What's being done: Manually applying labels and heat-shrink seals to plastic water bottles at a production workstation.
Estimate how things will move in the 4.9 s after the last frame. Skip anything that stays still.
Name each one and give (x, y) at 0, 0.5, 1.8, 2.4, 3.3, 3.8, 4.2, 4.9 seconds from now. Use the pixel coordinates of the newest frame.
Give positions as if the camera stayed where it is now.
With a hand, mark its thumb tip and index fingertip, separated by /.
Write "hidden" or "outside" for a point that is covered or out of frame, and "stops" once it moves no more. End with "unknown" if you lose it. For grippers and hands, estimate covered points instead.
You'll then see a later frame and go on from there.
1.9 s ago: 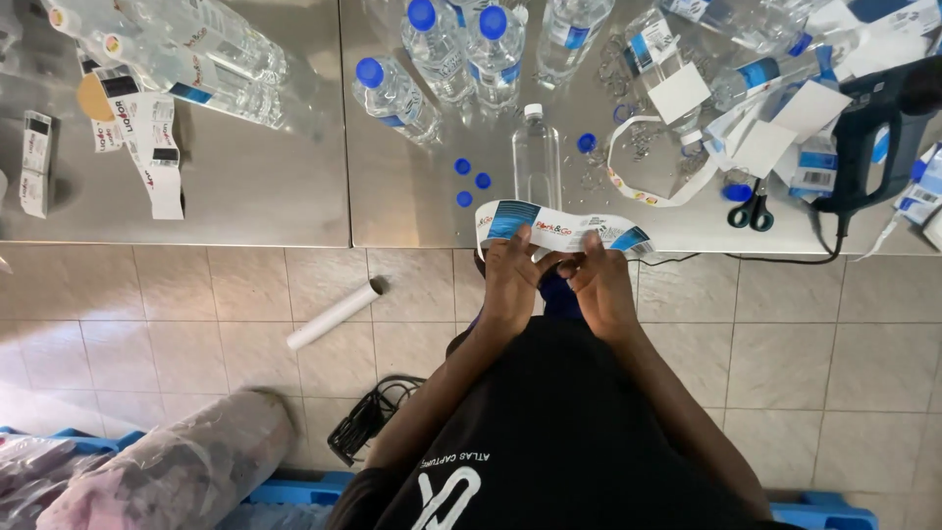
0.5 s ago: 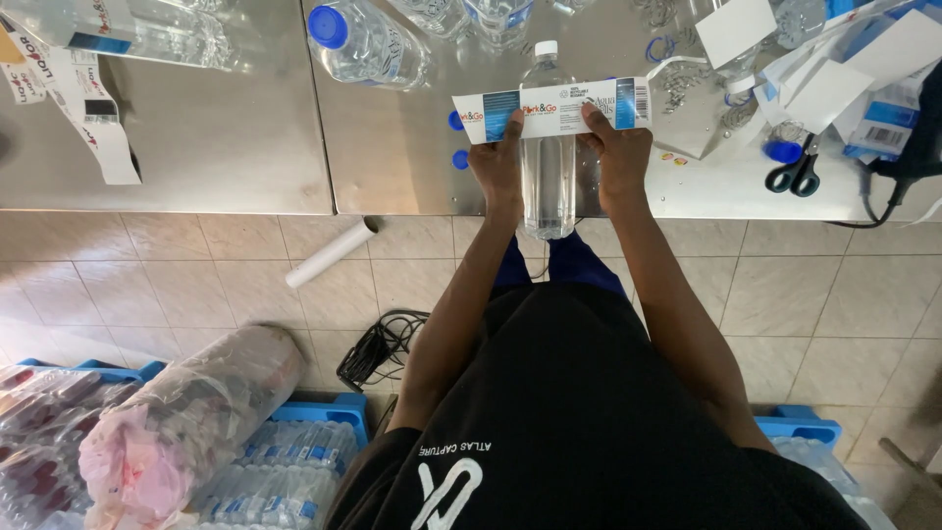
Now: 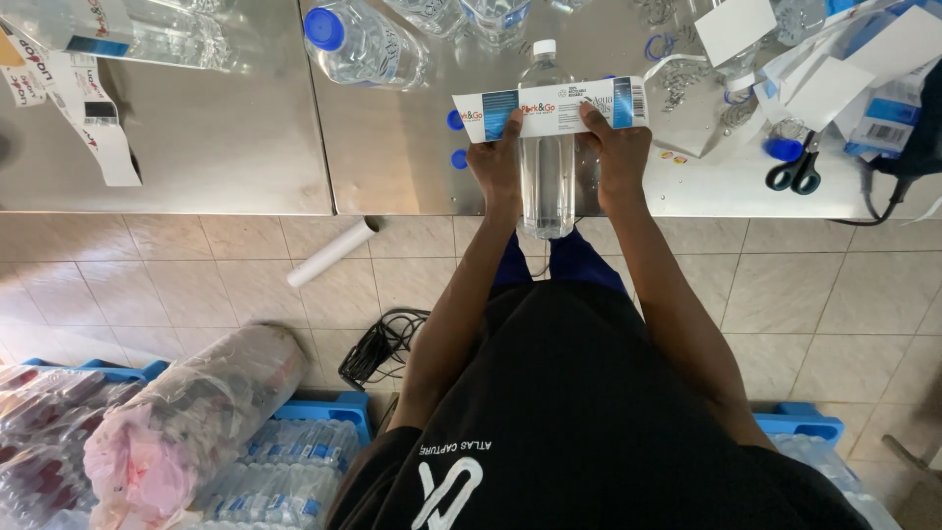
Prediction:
clear water bottle with stickered white cap: (548, 155) (552, 161) (573, 270) (544, 353) (645, 298) (502, 423) outside (248, 245)
white and blue label with red logo: (551, 109) (551, 121) (569, 351) (424, 442) (606, 364) (535, 498) outside (250, 253)
left hand: (523, 108)/(516, 113) (532, 115)/(525, 126) (654, 387)/(610, 252) (612, 287)/(637, 245) (636, 440)/(537, 260) outside/(444, 431) outside (295, 246)/(234, 213)
right hand: (580, 104)/(592, 101) (570, 111)/(582, 138) (582, 358)/(650, 272) outside (580, 338)/(643, 242) (529, 371)/(585, 314) (491, 441)/(458, 374) (412, 274)/(396, 209)

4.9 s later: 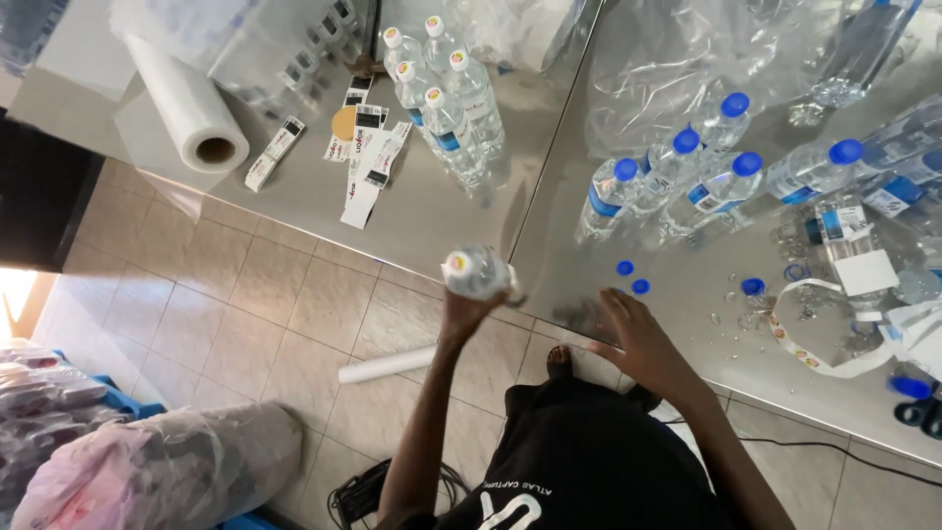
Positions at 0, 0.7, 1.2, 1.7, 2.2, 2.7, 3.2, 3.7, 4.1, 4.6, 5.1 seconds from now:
clear water bottle with stickered white cap: (483, 275) (428, 148) stops
white and blue label with red logo: (496, 275) (418, 146) (429, 146) stops
clear water bottle with blue barcode label: (709, 199) (709, 199) (709, 199) (709, 199) (718, 216) (808, 367) (867, 365) outside outside outside (898, 467)
blue bottle cap: (748, 163) (748, 163) (748, 163) (748, 163) (737, 181) (853, 234) outside outside outside outside hidden
left hand: (515, 289)/(484, 252) (465, 157)/(395, 147) (688, 345)/(702, 295) (789, 376)/(771, 308) (696, 335)/(698, 298) (788, 402)/(783, 281) (897, 423)/(856, 287) outside outside outside (920, 352)/(866, 383)
right hand: (588, 349)/(599, 293) (640, 341)/(660, 313) (759, 279)/(713, 230) (790, 277)/(789, 224) (686, 237)/(728, 203) (841, 394)/(821, 307) (884, 366)/(841, 301) outside/(803, 420) outside/(830, 454) outside/(815, 423) (807, 502)/(813, 361)

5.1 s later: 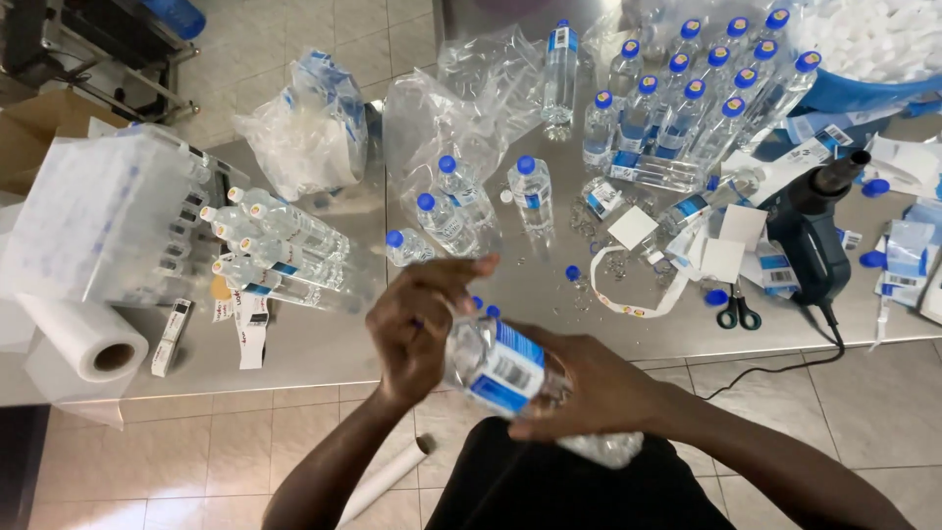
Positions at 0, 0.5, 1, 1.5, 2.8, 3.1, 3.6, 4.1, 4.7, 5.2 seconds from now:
clear water bottle with blue barcode label: (530, 383) (527, 318) (540, 388) (519, 291) (535, 303) (535, 303) (535, 303) (535, 303) (528, 310) (527, 313)
blue bottle cap: hidden hidden hidden (449, 255) hidden (496, 282) stops
black-handled scissors: (737, 309) (737, 309) (737, 309) (737, 309) (733, 306) (753, 338) (619, 381) (608, 350) (613, 330) (596, 321)
left hand: (436, 308)/(442, 339) (469, 248)/(467, 237) (485, 312)/(494, 338) (460, 234)/(451, 217) (490, 305)/(490, 293) (492, 328)/(493, 321) (617, 381)/(643, 375) (526, 322)/(510, 301) (528, 317)/(513, 287) (537, 315)/(522, 294)
right hand: (516, 438)/(501, 328) (517, 362)/(513, 275) (538, 428)/(506, 340) (500, 327)/(537, 256) (726, 318)/(745, 307) (743, 344)/(755, 338) (628, 424)/(620, 411) (627, 388)/(615, 341) (639, 355)/(614, 321) (620, 339)/(604, 316)

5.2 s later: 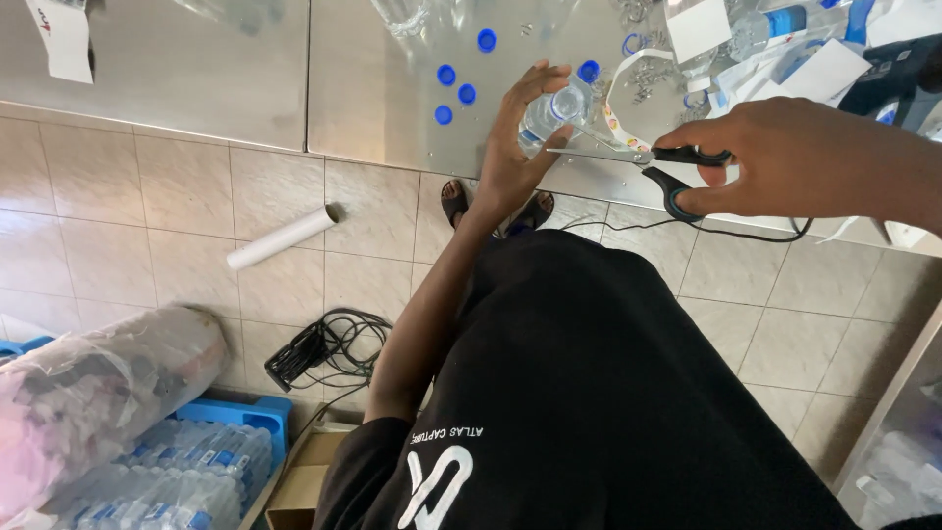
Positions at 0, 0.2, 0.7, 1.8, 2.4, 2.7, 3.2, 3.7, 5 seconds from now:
clear water bottle with blue barcode label: (551, 118) (551, 118) (551, 110) (552, 118) (551, 118) (553, 115) (563, 105) (574, 113) (572, 108)
black-handled scissors: (656, 165) (653, 166) (650, 182) (653, 172) (652, 153) (623, 154) (604, 150) (593, 168) (528, 166)
left hand: (572, 128)/(564, 88) (571, 127)/(562, 87) (571, 126)/(560, 93) (575, 134)/(564, 100) (574, 135)/(566, 94) (575, 136)/(559, 51) (579, 137)/outside (585, 149)/(579, 65) (583, 175)/(551, 73)
right hand: (681, 200)/(659, 156) (682, 209)/(662, 162) (679, 229)/(665, 177) (680, 209)/(672, 163) (694, 178)/(665, 148) (655, 180)/(611, 169) (636, 180)/(588, 164) (605, 204)/(585, 184) (541, 189)/(514, 172)

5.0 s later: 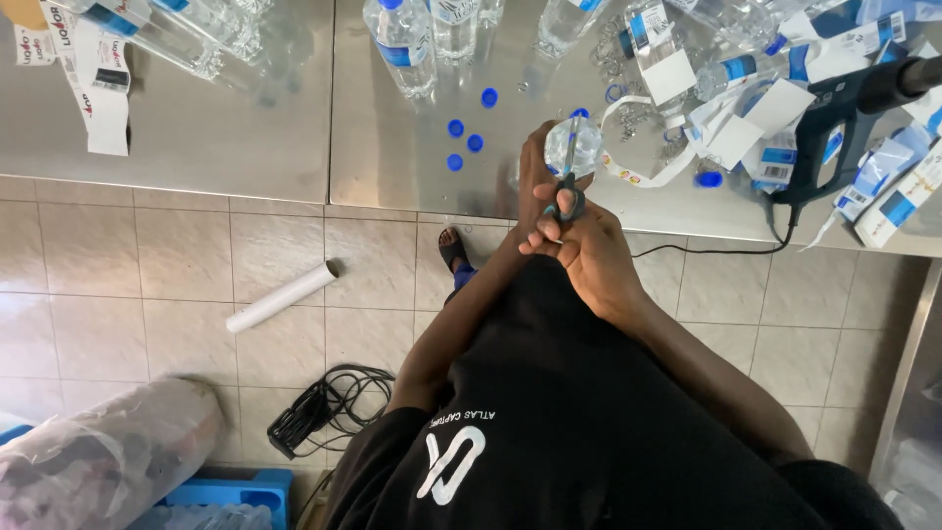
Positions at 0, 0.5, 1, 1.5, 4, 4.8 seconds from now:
black-handled scissors: (567, 184) (581, 183) (522, 219) (718, 168) (736, 174) (736, 174)
left hand: (591, 202)/(553, 121) (596, 181)/(559, 131) (603, 170)/(564, 121) (586, 169)/(575, 143) (541, 206)/(542, 194) (581, 189)/(556, 126)
right hand: (561, 213)/(536, 201) (575, 201)/(557, 194) (522, 249)/(513, 240) (703, 190)/(716, 171) outside (634, 139)/(624, 113)

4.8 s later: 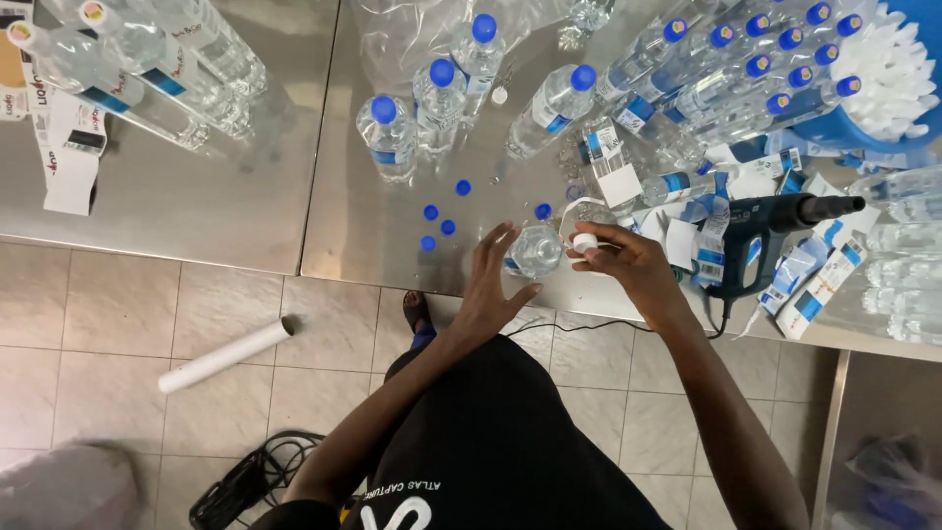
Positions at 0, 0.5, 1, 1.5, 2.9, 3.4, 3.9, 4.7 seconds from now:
clear water bottle with blue barcode label: (533, 252) (528, 256) (528, 258) (535, 249) (478, 479) (513, 310) (513, 259) (461, 275)
white bottle cap: (584, 241) (548, 256) (546, 254) (555, 246) hidden (595, 319) (563, 230) (461, 181)
left hand: (539, 288)/(518, 231) (537, 282)/(520, 230) (536, 282)/(518, 231) (542, 279)/(530, 216) (444, 442)/(504, 463) (523, 322)/(553, 293) (510, 295)/(498, 234) (455, 267)/(472, 260)
right hand: (586, 254)/(577, 229) (541, 268)/(542, 240) (537, 257)/(533, 248) (551, 257)/(540, 236) outside/(611, 507) (583, 305)/(600, 332) (586, 249)/(564, 275) (700, 287)/(697, 276)

